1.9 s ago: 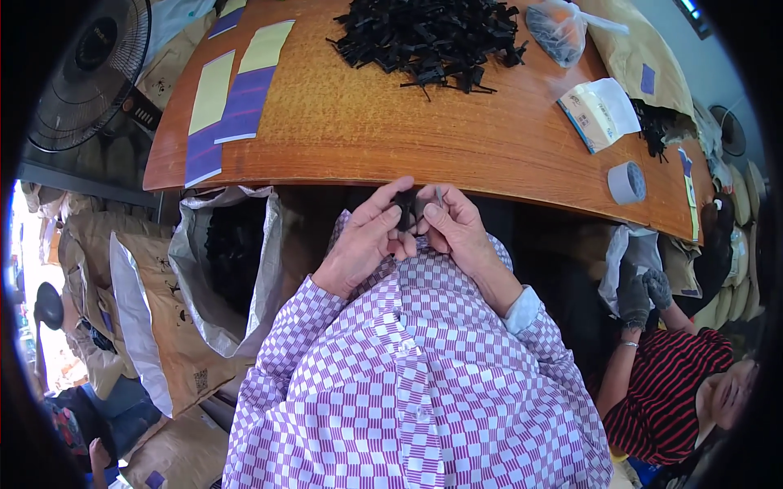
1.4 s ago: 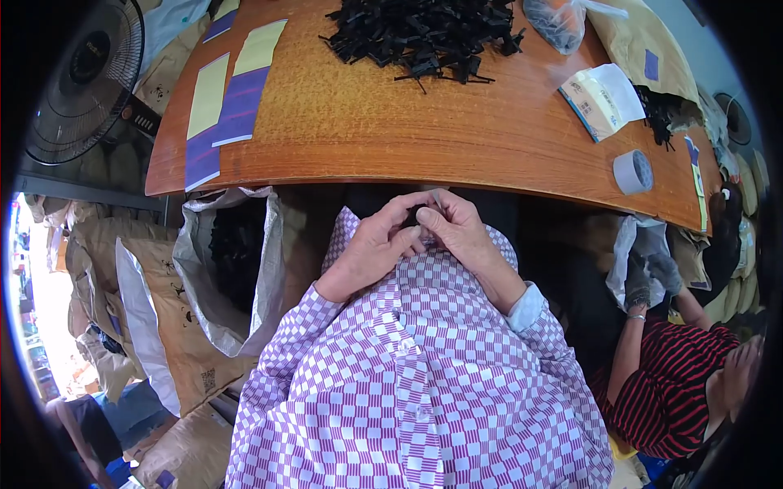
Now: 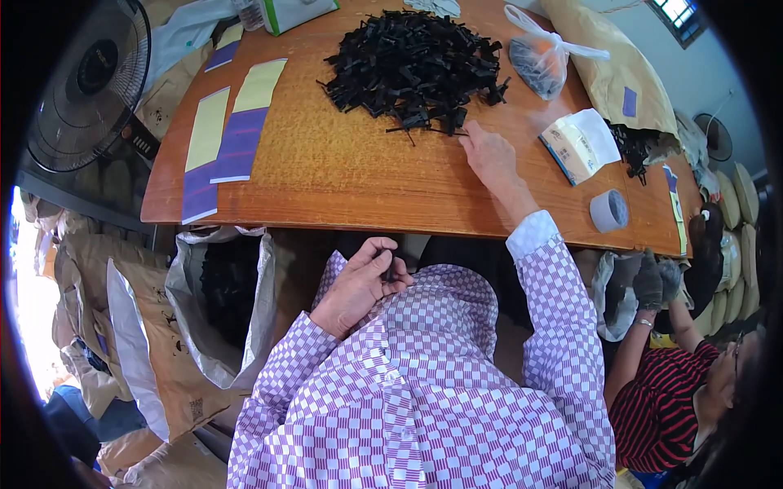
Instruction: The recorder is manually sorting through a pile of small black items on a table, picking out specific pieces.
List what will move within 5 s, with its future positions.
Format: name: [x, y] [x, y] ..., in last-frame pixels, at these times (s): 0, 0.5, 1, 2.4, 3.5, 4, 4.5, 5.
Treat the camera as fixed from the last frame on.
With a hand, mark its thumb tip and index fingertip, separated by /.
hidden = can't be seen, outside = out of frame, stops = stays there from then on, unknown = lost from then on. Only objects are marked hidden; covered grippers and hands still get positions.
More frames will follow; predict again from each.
small black plastic part: [389, 265] [387, 262] hidden [379, 281] hidden hidden hidden hidden
small black plastic part: [450, 123] [427, 174] [417, 232] [398, 247] [419, 243] [411, 241] [202, 255] hidden
small black plastic part: hidden [476, 128] [476, 128] [476, 128] [476, 128] [476, 128] [476, 128] [411, 209]
small flat metal blade: hidden hidden [434, 254] [439, 247] hidden hidden hidden [416, 238]
left hand: [387, 253]/[397, 248] [401, 218]/[410, 208] [424, 243]/[421, 217] [393, 245]/[407, 223] [414, 255]/[422, 224] [409, 248]/[417, 221] [207, 255]/[196, 230] [398, 233]/[400, 209]
right hand: [465, 139]/[472, 133] [454, 188]/[453, 195] [442, 250]/[442, 246] [427, 251]/[421, 252] [432, 246]/[413, 237] [415, 240]/[403, 234] [492, 141]/[495, 130] [427, 226]/[429, 222]

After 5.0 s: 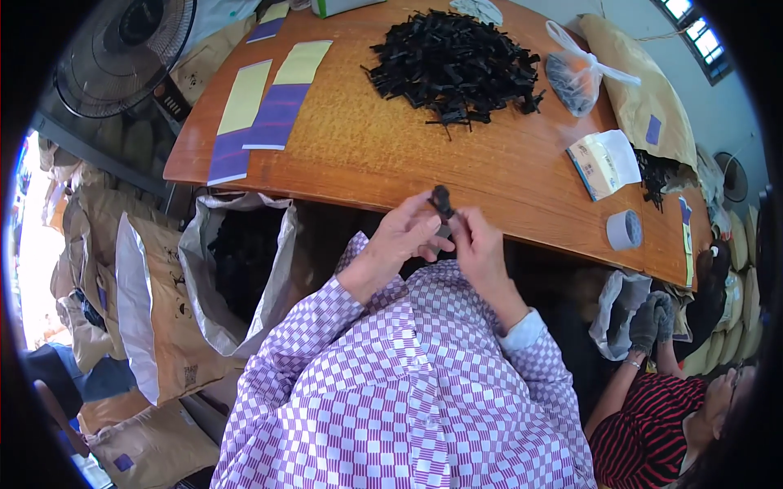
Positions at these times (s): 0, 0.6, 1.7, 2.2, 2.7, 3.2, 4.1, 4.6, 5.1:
small black plastic part: [442, 202] [425, 217] [432, 228] [418, 222] [425, 240] [420, 236] [410, 232] [407, 251] [404, 271]
small black plastic part: hidden hidden hidden hidden hidden hidden [537, 106] [529, 101] [517, 114]
small flat metal blade: [445, 229] [435, 238] hidden hidden [450, 226] hidden hidden hidden [513, 135]
left hand: [431, 219]/[433, 198] [423, 232]/[423, 207] [434, 242]/[438, 214] [417, 232]/[417, 204] [423, 240]/[430, 220] [428, 251]/[432, 223] [421, 233]/[420, 230] [424, 242]/[425, 255] [414, 251]/[423, 250]
right hand: [458, 218]/[460, 215] [446, 239]/[445, 224] [440, 236]/[431, 220] [432, 230]/[424, 221] [443, 232]/[438, 232] [439, 242]/[433, 250] [518, 140]/[520, 143] [535, 111]/[530, 124] [510, 137]/[504, 141]

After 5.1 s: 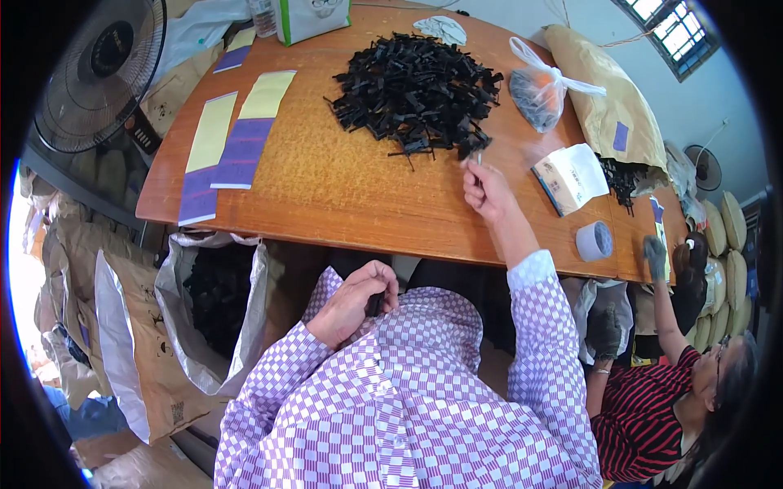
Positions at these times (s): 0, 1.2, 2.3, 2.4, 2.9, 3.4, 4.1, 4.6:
small black plastic part: [469, 147] [392, 248] [397, 263] [400, 259] [403, 257] [397, 256] [402, 275] [392, 272]
small flat metal blade: [477, 159] [405, 273] hidden hidden hidden hidden [421, 259] hidden
left hand: [383, 285]/[391, 283] [388, 262]/[392, 243] [397, 270]/[403, 246] [398, 269]/[403, 244] [402, 268]/[407, 244] [391, 263]/[387, 239] [398, 273]/[404, 253] [393, 289]/[399, 260]
right hand: [474, 161]/[469, 166] [409, 280]/[404, 262] [403, 265]/[394, 253] [404, 265]/[396, 254] [408, 261]/[399, 250] [408, 262]/[399, 254] [414, 262]/[407, 266] [407, 273]/[402, 281]

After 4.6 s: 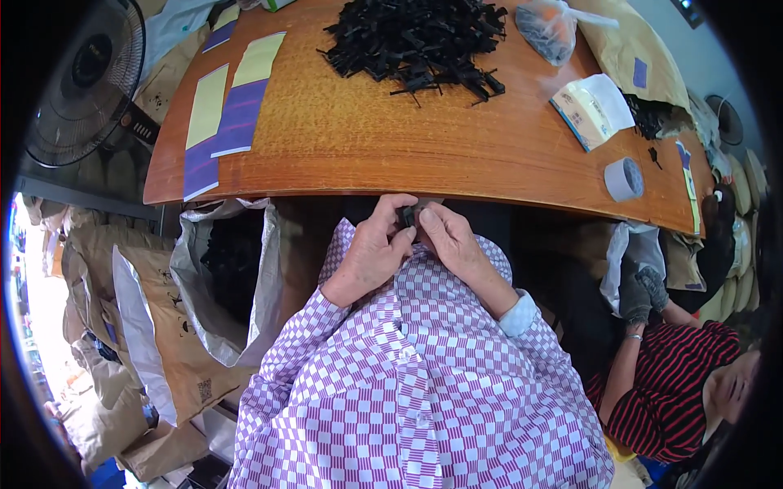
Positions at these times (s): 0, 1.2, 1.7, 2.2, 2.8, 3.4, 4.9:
small black plastic part: hidden hidden [449, 105] [425, 120] [396, 199] [400, 211] [406, 229]
left hand: [409, 235]/[413, 203] [225, 215]/[213, 195] [409, 213]/[410, 175] [406, 205]/[394, 160] [406, 219]/[392, 182] [409, 226]/[404, 198] [401, 229]/[418, 202]
right hand: [421, 216]/[418, 225] [481, 113]/[485, 97] [481, 122]/[468, 106] [446, 139]/[443, 130] [401, 215]/[408, 198] [416, 216]/[410, 218] [417, 212]/[408, 214]

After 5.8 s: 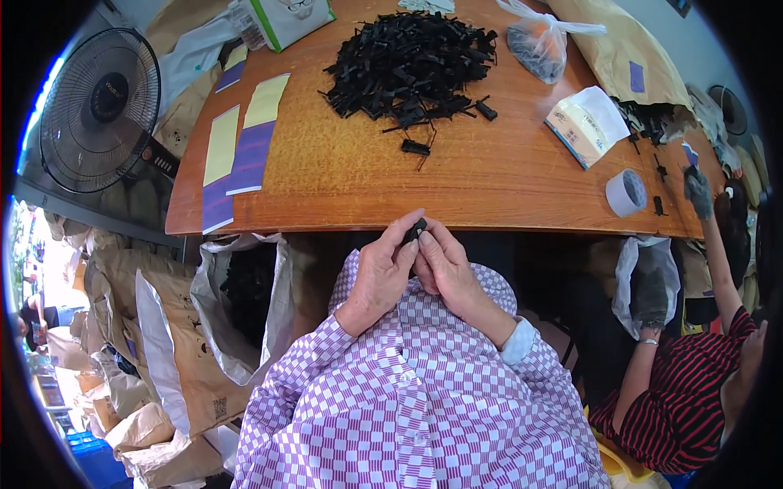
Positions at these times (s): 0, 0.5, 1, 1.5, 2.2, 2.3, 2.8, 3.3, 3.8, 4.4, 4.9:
small black plastic part: [414, 232] [391, 247] hidden hidden hidden hidden hidden [381, 271] [391, 286] hidden hidden
small black plastic part: [415, 148] [415, 148] [396, 178] [406, 241] [407, 248] [406, 248] [403, 250] [381, 227] [416, 252] [397, 241] [391, 237]
small flat metal blade: hidden hidden [425, 190] hidden hidden hidden hidden [424, 240] [436, 236] hidden hidden
left hand: [413, 244]/[418, 212] [396, 251]/[395, 236] [382, 234]/[381, 213] [426, 261]/[418, 229] [415, 260]/[410, 236] [416, 260]/[409, 234] [412, 261]/[406, 236] [390, 234]/[391, 214] [410, 248]/[425, 228] [406, 252]/[406, 222] [398, 248]/[397, 218]
right hand: [424, 233]/[408, 229] [418, 223]/[412, 205] [419, 197]/[416, 195] [418, 250]/[420, 242] [419, 252]/[415, 253] [419, 252]/[414, 254] [414, 251]/[412, 253] [427, 241]/[417, 239] [432, 242]/[422, 242] [419, 239]/[408, 234] [406, 241]/[395, 233]

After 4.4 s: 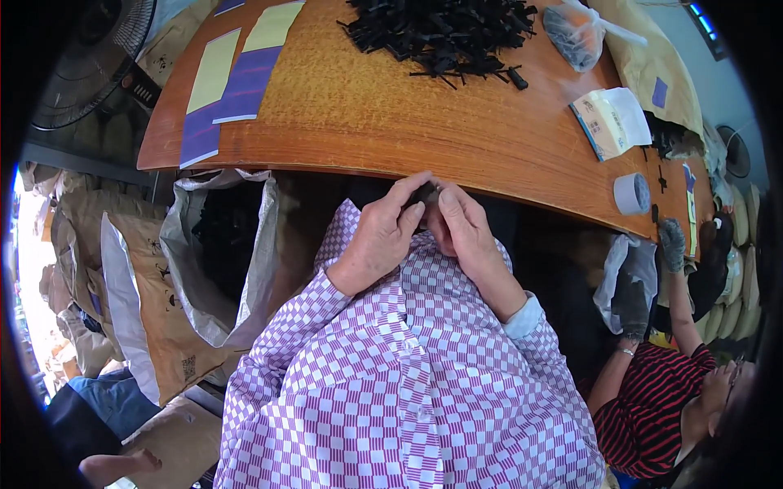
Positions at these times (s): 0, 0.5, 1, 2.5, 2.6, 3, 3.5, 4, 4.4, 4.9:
small black plastic part: [422, 193] [417, 188] [396, 186] hidden hidden hidden hidden hidden hidden hidden
small black plastic part: hidden hidden hidden [377, 165] [379, 166] [390, 182] [386, 183] [250, 183] [273, 188] [355, 194]
left hand: [423, 207]/[430, 175] [415, 201]/[419, 168] [389, 197]/[396, 172] [377, 177]/[375, 152] [378, 179]/[377, 153] [387, 193]/[391, 167] [386, 192]/[390, 168] [266, 194]/[246, 176] [287, 198]/[270, 174] [348, 204]/[347, 179]
right hand: [442, 195]/[425, 187] [426, 194]/[411, 184] [403, 183]/[395, 169] [402, 188]/[399, 171] [402, 185]/[397, 169] [399, 185]/[386, 172] [394, 182]/[384, 179] [397, 191]/[391, 178] [400, 184]/[396, 169] [390, 208]/[387, 200]

